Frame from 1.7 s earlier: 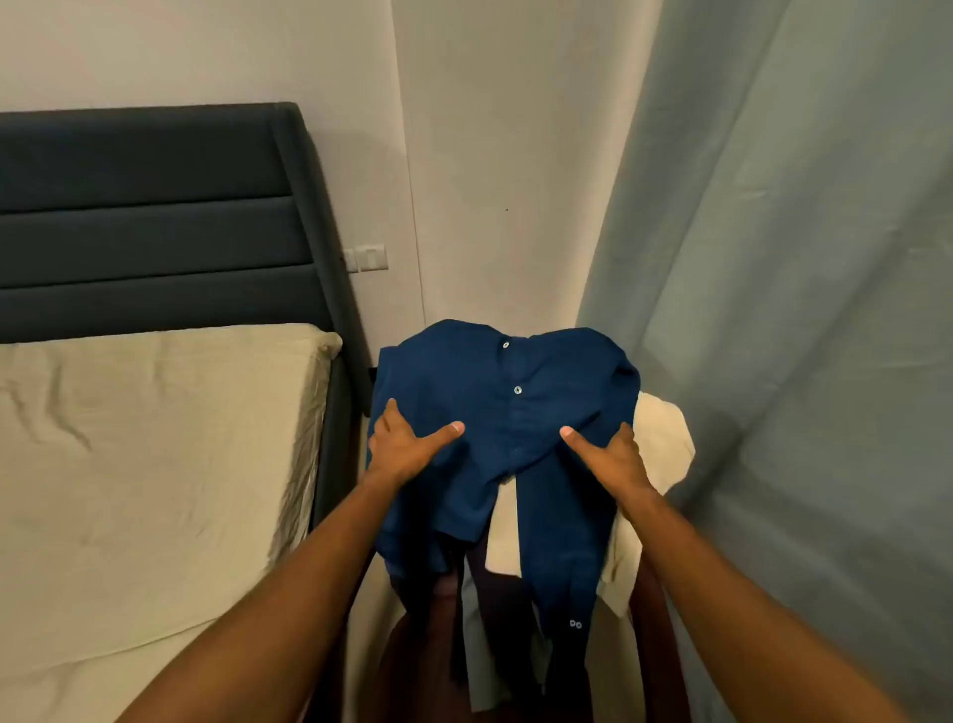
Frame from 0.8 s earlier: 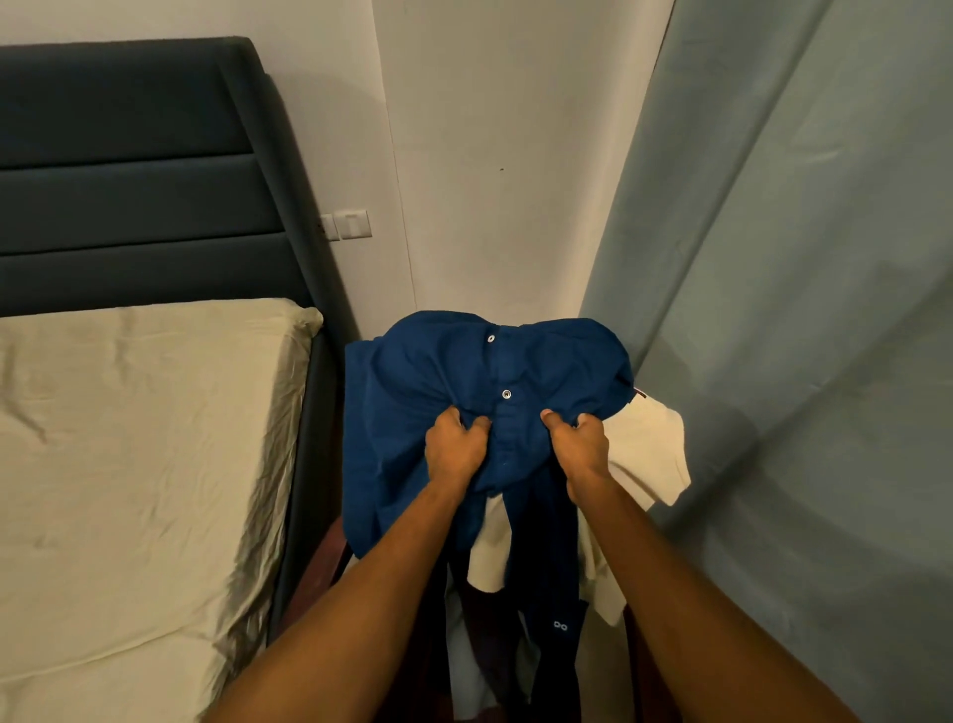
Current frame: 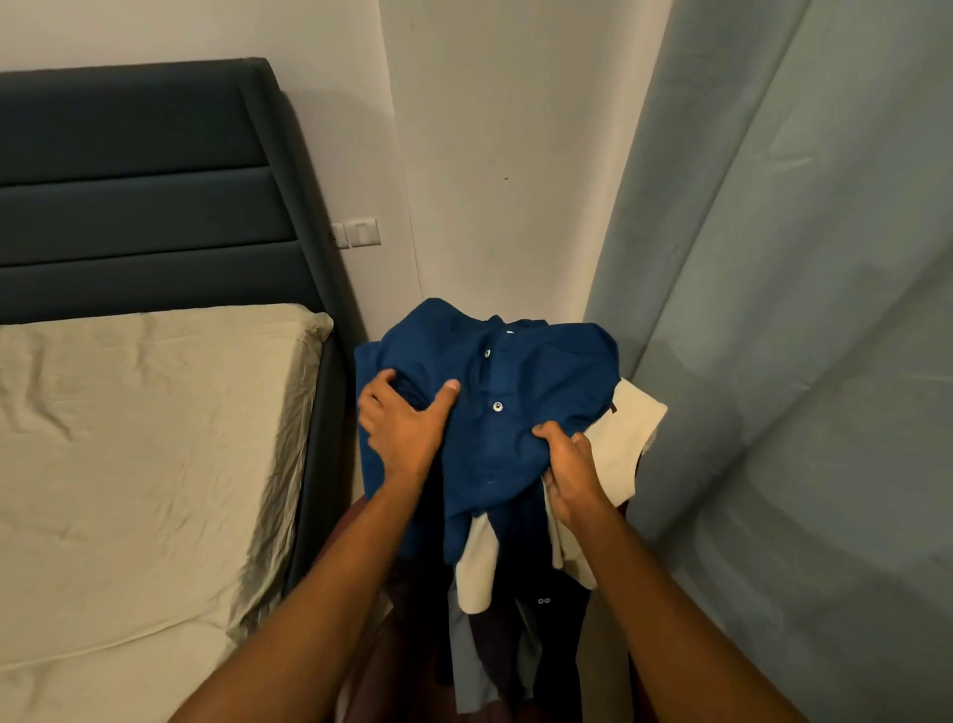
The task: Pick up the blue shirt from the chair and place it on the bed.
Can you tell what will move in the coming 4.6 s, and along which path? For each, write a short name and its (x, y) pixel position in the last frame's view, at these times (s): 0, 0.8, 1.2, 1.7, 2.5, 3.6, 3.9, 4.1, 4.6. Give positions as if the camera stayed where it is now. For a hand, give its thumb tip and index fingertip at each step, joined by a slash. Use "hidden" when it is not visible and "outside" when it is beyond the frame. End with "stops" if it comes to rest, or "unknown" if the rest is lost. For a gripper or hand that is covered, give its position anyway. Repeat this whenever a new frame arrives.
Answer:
blue shirt bundled with cream garment: (491, 410) (479, 400) (473, 412) (461, 384) hidden hidden hidden hidden hidden
left hand: (453, 381)/(396, 376) (441, 370)/(413, 373) (446, 400)/(426, 390) (464, 323)/(459, 329) unknown
right hand: (533, 427)/(531, 418) (462, 413)/(457, 410) (491, 399)/(522, 392) (462, 310)/(476, 307) unknown

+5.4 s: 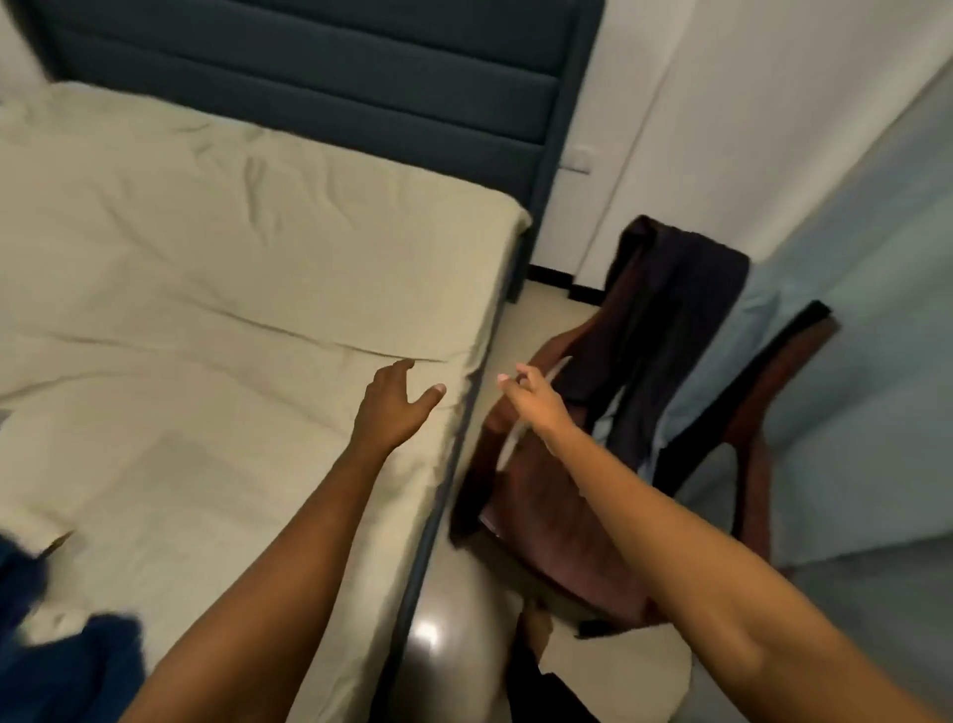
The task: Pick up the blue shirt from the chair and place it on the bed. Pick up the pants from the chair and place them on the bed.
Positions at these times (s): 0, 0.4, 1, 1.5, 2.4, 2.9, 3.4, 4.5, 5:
bunch of purple and black pants: (663, 321) (663, 321) (696, 322) (694, 312) (778, 163) (572, 102) (67, 236) outside (28, 569)
gray pants: (715, 358) (715, 358) (767, 322) (759, 311) (856, 161) (662, 72) (156, 170) (55, 468) (51, 465)
left hand: (439, 386)/(410, 364) (674, 342)/(636, 320) (703, 272)/(647, 256) (708, 251)/(692, 257) (878, 69)/(860, 50) outside outside (26, 567)/outside (193, 482)/(144, 480)
right hand: (497, 374)/(513, 368) (731, 355)/(746, 366) (779, 308)/(790, 333) (764, 290)/(767, 292) (871, 101)/(892, 77) outside outside (95, 577)/(101, 524) (276, 471)/(281, 427)

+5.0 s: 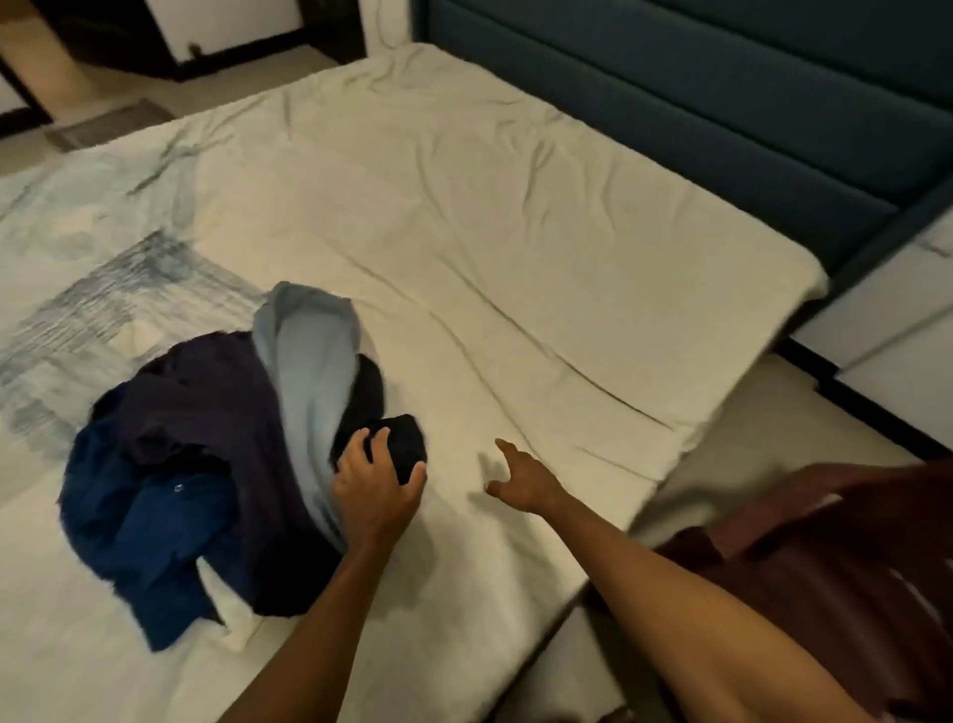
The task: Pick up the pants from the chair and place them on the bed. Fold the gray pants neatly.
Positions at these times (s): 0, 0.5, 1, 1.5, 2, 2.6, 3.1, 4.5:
gray pants: (310, 380) (310, 380) (310, 380) (310, 380) (310, 380) (310, 380) (313, 358) (491, 403)
left hand: (422, 467)/(385, 442) (793, 545)/(750, 488) (866, 590)/(813, 523) (571, 678)/(533, 635) (405, 697)/(374, 662) (379, 410)/(357, 403) (341, 379)/(312, 372) (529, 378)/(502, 369)
right hand: (485, 486)/(500, 439) (827, 570)/(849, 538) (883, 603)/(895, 569) (627, 653)/(621, 605) (471, 652)/(470, 594) (421, 366)/(424, 353) (394, 338)/(396, 336) (558, 330)/(555, 311)

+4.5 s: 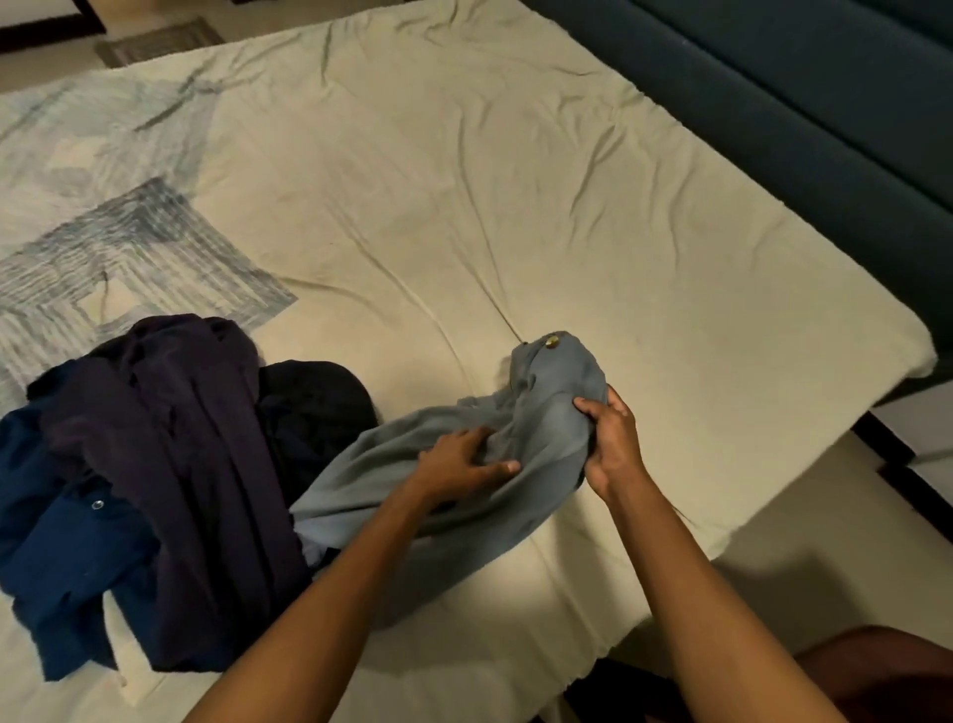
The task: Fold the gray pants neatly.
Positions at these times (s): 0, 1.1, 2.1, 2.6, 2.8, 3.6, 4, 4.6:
gray pants: (476, 462) (588, 370) (631, 328) (574, 411) (565, 415) (551, 441) (553, 442) (558, 448)
left hand: (521, 463)/(494, 431) (570, 419)/(529, 379) (604, 313)/(605, 298) (488, 452)/(469, 433) (575, 445)/(551, 429) (571, 397)/(557, 391) (606, 363)/(594, 342) (625, 464)/(614, 473)
right hand: (570, 407)/(572, 378) (653, 411)/(656, 416) (728, 320)/(729, 302) (578, 515)/(572, 518) (556, 518)/(559, 537) (639, 411)/(665, 428) (645, 424)/(644, 423) (679, 399)/(654, 396)

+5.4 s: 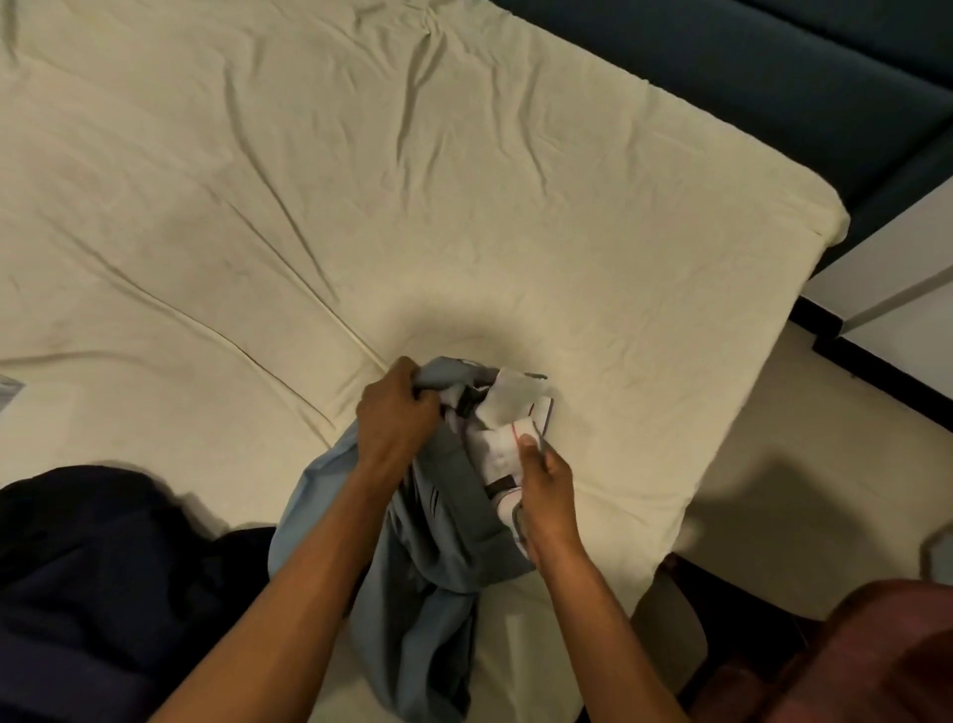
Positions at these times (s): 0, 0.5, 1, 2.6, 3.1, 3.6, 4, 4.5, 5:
gray pants: (424, 514) (431, 522) (430, 524) hidden hidden (342, 238) (386, 298) (352, 326) (382, 360)
left hand: (425, 392)/(422, 384) (395, 394)/(330, 400) (369, 422)/(348, 403) unknown
right hand: (523, 436)/(511, 428) (559, 448)/(549, 464) (522, 444)/(521, 444) unknown

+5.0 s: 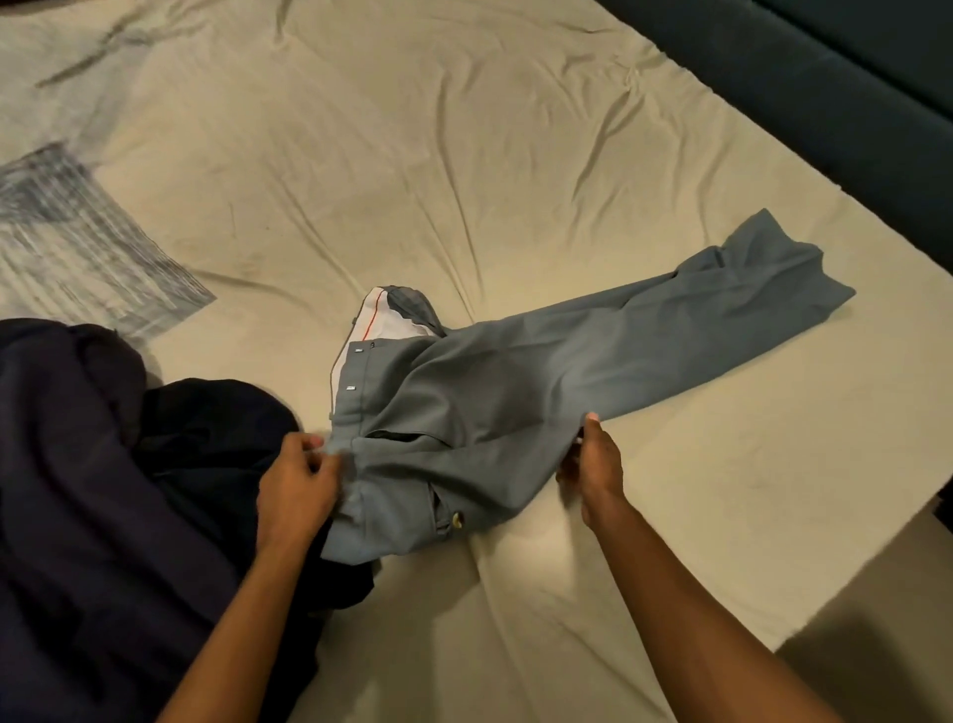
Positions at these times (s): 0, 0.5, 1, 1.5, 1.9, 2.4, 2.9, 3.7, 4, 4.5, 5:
gray pants: (536, 380) (560, 395) (558, 387) (552, 387) (552, 387) (556, 389) (546, 378) (538, 386) (535, 385) (539, 389) (525, 377)
left hand: (335, 451)/(323, 441) (378, 429)/(331, 429) (334, 415)/(343, 437) (374, 408)/(351, 390) (374, 399)/(366, 403) (384, 395)/(375, 422) (405, 416)/(395, 425) (407, 419)/(399, 427) (406, 423)/(406, 420) (355, 386)/(325, 395) (344, 369)/(342, 370)
right hand: (588, 416)/(566, 439) (638, 462)/(620, 480) (537, 399)/(542, 388) (497, 388)/(494, 363) (506, 368)/(510, 370) (519, 381)/(528, 387) (393, 339)/(399, 318) (381, 399)/(380, 375) (374, 407)/(390, 424) (421, 391)/(427, 377) (406, 342)/(413, 347)

